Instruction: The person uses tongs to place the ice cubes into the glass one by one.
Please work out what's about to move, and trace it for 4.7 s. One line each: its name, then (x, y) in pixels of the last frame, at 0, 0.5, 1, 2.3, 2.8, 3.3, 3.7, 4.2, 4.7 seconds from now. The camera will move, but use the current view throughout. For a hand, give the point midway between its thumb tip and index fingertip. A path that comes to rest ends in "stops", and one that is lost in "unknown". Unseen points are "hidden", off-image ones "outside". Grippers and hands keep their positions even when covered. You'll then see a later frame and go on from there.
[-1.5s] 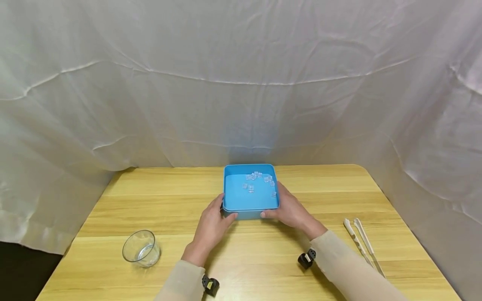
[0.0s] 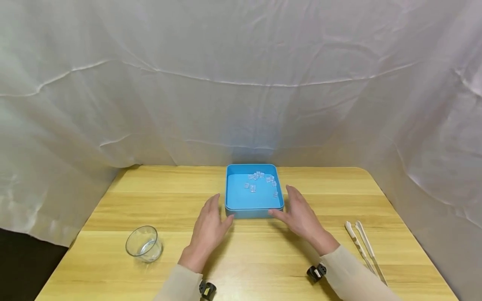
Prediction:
clear drinking glass: (145, 244) (145, 244) (145, 244) (147, 243) (148, 242) (155, 241) (162, 240) (175, 239) (190, 237)
white-tipped metal tongs: (366, 250) (366, 250) (366, 250) (366, 250) (354, 230) (358, 234) stops
left hand: (227, 204) (212, 212) (189, 221) (145, 239) (148, 239) (155, 237) (164, 238) (177, 235) (191, 233)
right hand: (280, 198) (293, 203) (314, 214) (352, 232) (363, 248) (370, 259) stops

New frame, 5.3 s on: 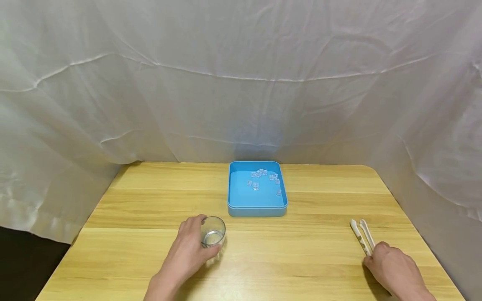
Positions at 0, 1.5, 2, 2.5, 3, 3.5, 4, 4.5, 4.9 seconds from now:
clear drinking glass: (212, 233) (245, 228) stops
white-tipped metal tongs: (365, 239) (364, 238) (364, 238) (362, 231) (352, 217) (334, 199) (315, 193) (289, 195) (285, 196)
left hand: (214, 230) (247, 224) stops
right hand: (375, 261) (374, 262) (374, 262) (376, 248) (366, 233) (346, 213) (327, 207) (304, 205) (299, 205)

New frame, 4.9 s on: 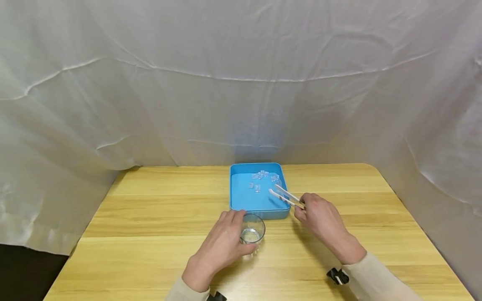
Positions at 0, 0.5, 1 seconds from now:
white-tipped metal tongs: (288, 197) (287, 196) (281, 190)
right hand: (303, 207) (302, 205) (296, 198)

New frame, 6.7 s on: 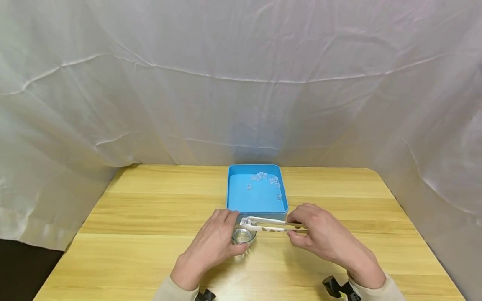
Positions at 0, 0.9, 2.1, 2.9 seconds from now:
white-tipped metal tongs: (276, 225) (277, 220) (285, 197) (279, 202)
clear ice cube: (246, 222) (243, 236) stops
right hand: (289, 229) (292, 225) (297, 208) (291, 213)

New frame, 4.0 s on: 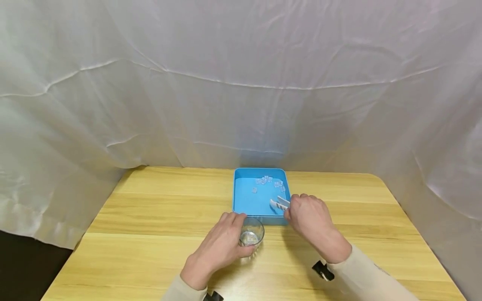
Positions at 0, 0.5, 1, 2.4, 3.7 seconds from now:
white-tipped metal tongs: (282, 203) (282, 203) (284, 199) (278, 205) (284, 215)
right hand: (298, 212) (296, 210) (298, 209) (294, 210) (295, 223)

